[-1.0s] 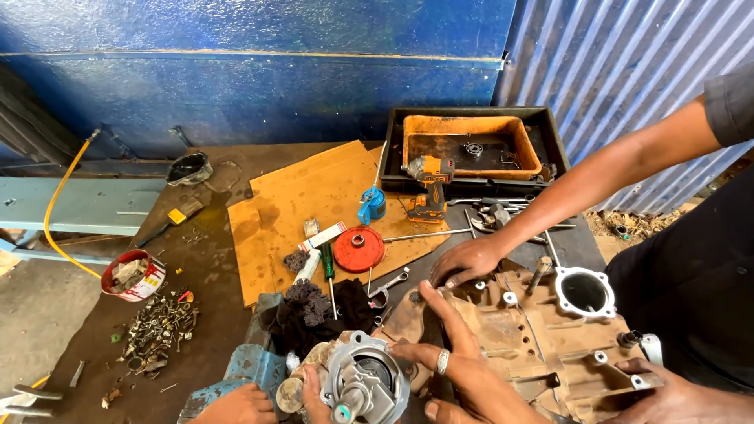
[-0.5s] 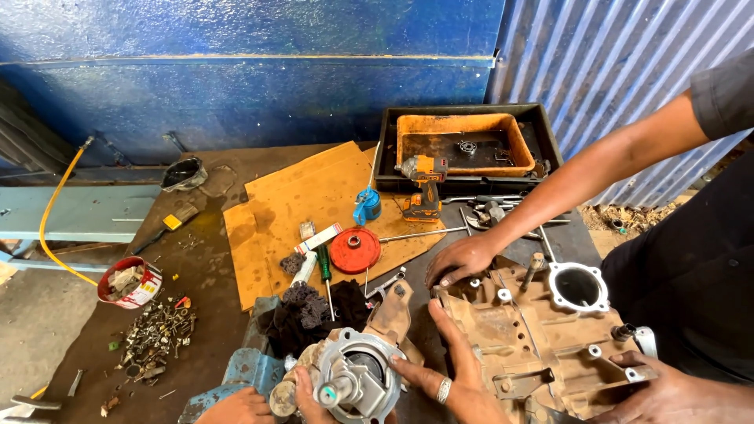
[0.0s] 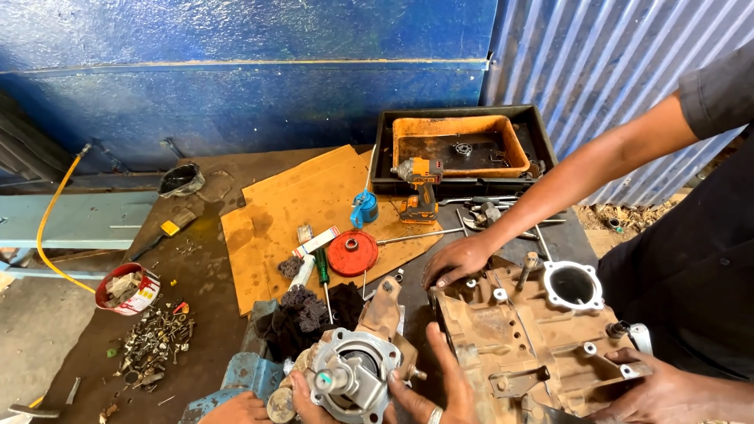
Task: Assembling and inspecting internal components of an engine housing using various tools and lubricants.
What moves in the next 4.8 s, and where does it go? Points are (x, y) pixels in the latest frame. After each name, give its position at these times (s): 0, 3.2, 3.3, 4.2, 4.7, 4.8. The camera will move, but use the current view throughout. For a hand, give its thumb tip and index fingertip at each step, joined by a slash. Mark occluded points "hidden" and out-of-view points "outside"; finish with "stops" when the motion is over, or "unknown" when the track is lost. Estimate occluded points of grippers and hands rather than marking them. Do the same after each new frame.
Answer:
metal gear selector assembly: (352, 372) hidden hidden (346, 362) (451, 320) (457, 319)
right hand: (391, 384)/(430, 325) (407, 314)/(404, 292) (393, 311)/(393, 277) (437, 369)/(433, 334) (508, 406)/(502, 351) (514, 404)/(509, 347)

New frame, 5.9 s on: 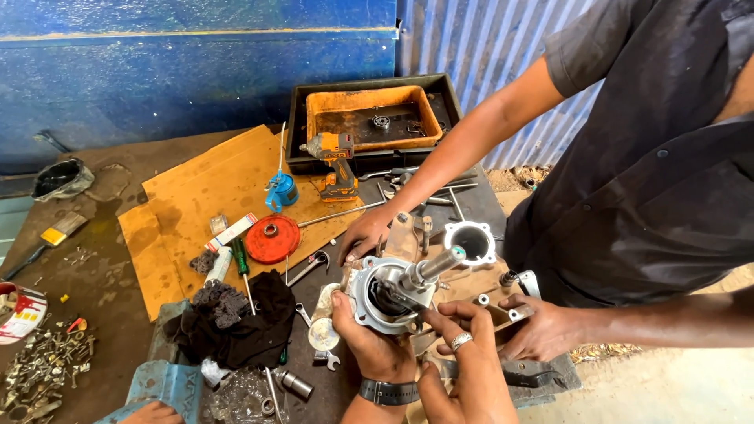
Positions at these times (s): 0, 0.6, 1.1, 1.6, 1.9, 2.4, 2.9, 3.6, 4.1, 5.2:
metal gear selector assembly: (389, 292) (385, 289) (382, 286) (383, 288) (380, 291) (385, 337) (394, 354) (392, 350) (392, 350) (388, 344)
left hand: (334, 296)/(377, 270) (330, 300)/(371, 268) (325, 297)/(365, 263) (325, 297)/(364, 264) (325, 298)/(366, 265) (326, 315)/(371, 287) (347, 326)/(390, 304) (338, 323)/(387, 299) (342, 324)/(397, 294) (338, 317)/(386, 292)
right hand: (433, 368)/(425, 315) (413, 382)/(406, 321) (448, 363)/(437, 316) (441, 359)/(420, 312) (458, 353)/(439, 319) (482, 340)/(440, 300) (469, 353)/(420, 331) (475, 350)/(431, 325) (453, 368)/(416, 322) (478, 362)/(432, 327)

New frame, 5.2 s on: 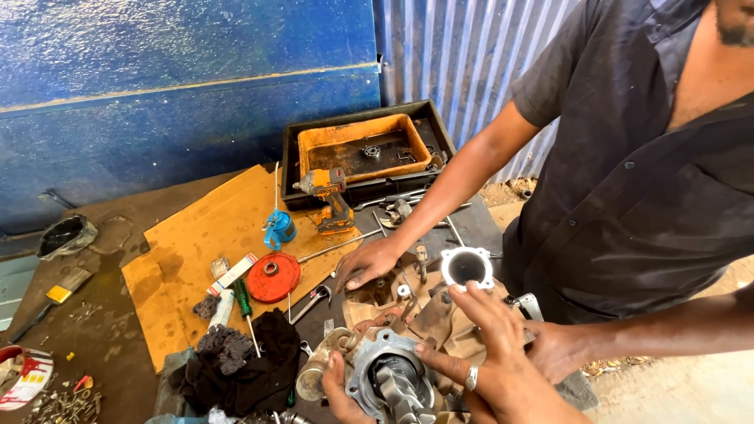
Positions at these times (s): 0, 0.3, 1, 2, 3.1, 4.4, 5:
metal gear selector assembly: (386, 373) (387, 375) (400, 380) (383, 362) (385, 339) (388, 340) (376, 338)
left hand: (333, 350)/(381, 320) (333, 352)/(381, 322) (356, 347)/(397, 326) (328, 342)/(373, 320) (323, 344)/(369, 310) (319, 355)/(378, 312) (307, 355)/(370, 311)
right hand: (475, 387)/(425, 354) (479, 392)/(435, 364) (453, 360)/(397, 358) (452, 388)/(428, 351) (423, 395)/(419, 376) (448, 387)/(437, 362) (450, 390)/(429, 360)

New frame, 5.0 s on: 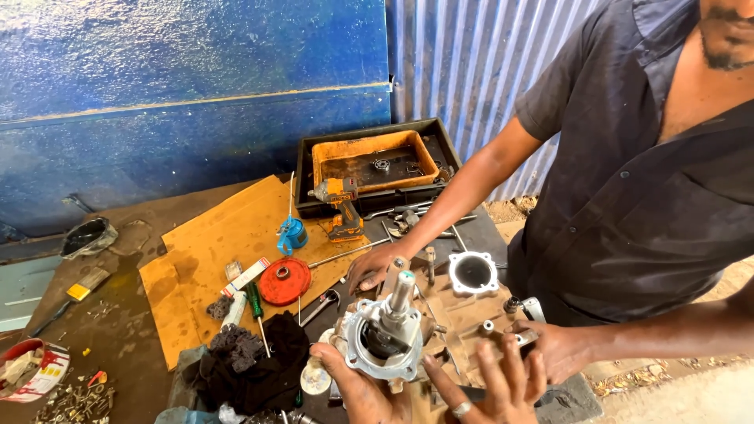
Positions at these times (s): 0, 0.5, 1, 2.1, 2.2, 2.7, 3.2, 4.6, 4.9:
metal gear selector assembly: (382, 337) (382, 347) (334, 414) hidden hidden hidden outside (505, 341) (526, 327)
grey-purple rag: (237, 349) (237, 349) (237, 349) (247, 358) (259, 347) (246, 356) (308, 378) (300, 367) (300, 367)
left hand: (315, 350)/(377, 312) (314, 360)/(370, 321) outside unknown
right hand: (452, 388)/(432, 358) (441, 405)/(432, 375) (381, 286)/(385, 258) (258, 343)/(268, 327) (261, 308)/(271, 302) (223, 342)/(241, 325) (311, 356)/(305, 327) (566, 337)/(519, 231) (525, 349)/(488, 230)

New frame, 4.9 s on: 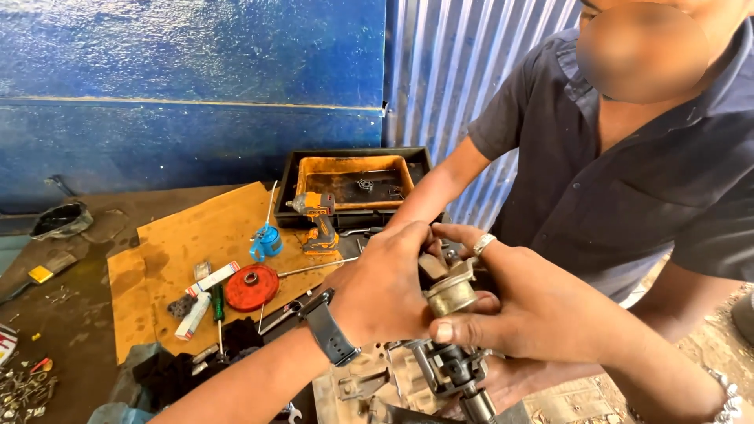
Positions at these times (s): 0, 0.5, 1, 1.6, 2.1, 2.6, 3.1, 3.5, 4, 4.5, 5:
metal gear selector assembly: (448, 324) (448, 302) (481, 277) (464, 250) (454, 226) (442, 242) (422, 282) (419, 292) (417, 305) stops
left hand: (487, 316)/(451, 239) (478, 338)/(456, 242) (474, 300)/(500, 235) (439, 279)/(498, 226) (418, 239)/(470, 174) (429, 286)/(409, 244) (411, 330)/(393, 299) (409, 337)/(394, 309) (408, 351)/(394, 326) (408, 357)/(393, 330) (409, 358)/(395, 331)
right hand: (439, 340)/(430, 235) (490, 266)/(467, 238) (495, 260)/(469, 203) (483, 236)/(480, 188) (473, 226)/(479, 187) (458, 245)/(470, 206) (437, 280)/(442, 240) (434, 292)/(439, 253) (432, 304)/(434, 265) (430, 310)/(431, 271) (430, 309)/(430, 269)

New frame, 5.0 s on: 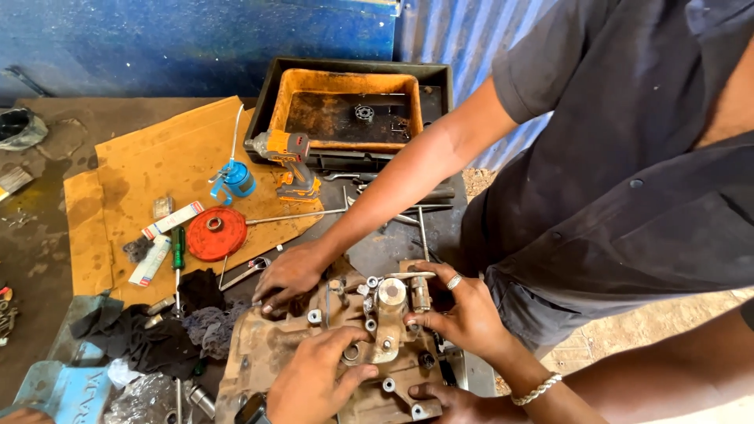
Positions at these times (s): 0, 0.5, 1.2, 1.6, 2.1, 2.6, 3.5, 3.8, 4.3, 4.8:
left hand: (375, 372)/(365, 333) (368, 367)/(360, 331) (369, 370)/(365, 332) (367, 373)/(362, 335) (397, 362)/(369, 316) (402, 356)/(377, 325) (402, 352)/(372, 315) (403, 352)/(373, 307) (399, 349)/(373, 313) (399, 348)/(372, 316)
right hand: (408, 321)/(417, 265) (405, 322)/(417, 267) (407, 326)/(420, 273) (409, 326)/(424, 271) (406, 331)/(411, 266) (370, 309)/(386, 289) (369, 311)/(373, 282) (373, 309)/(375, 287) (370, 303)/(396, 277) (368, 295)/(391, 281)

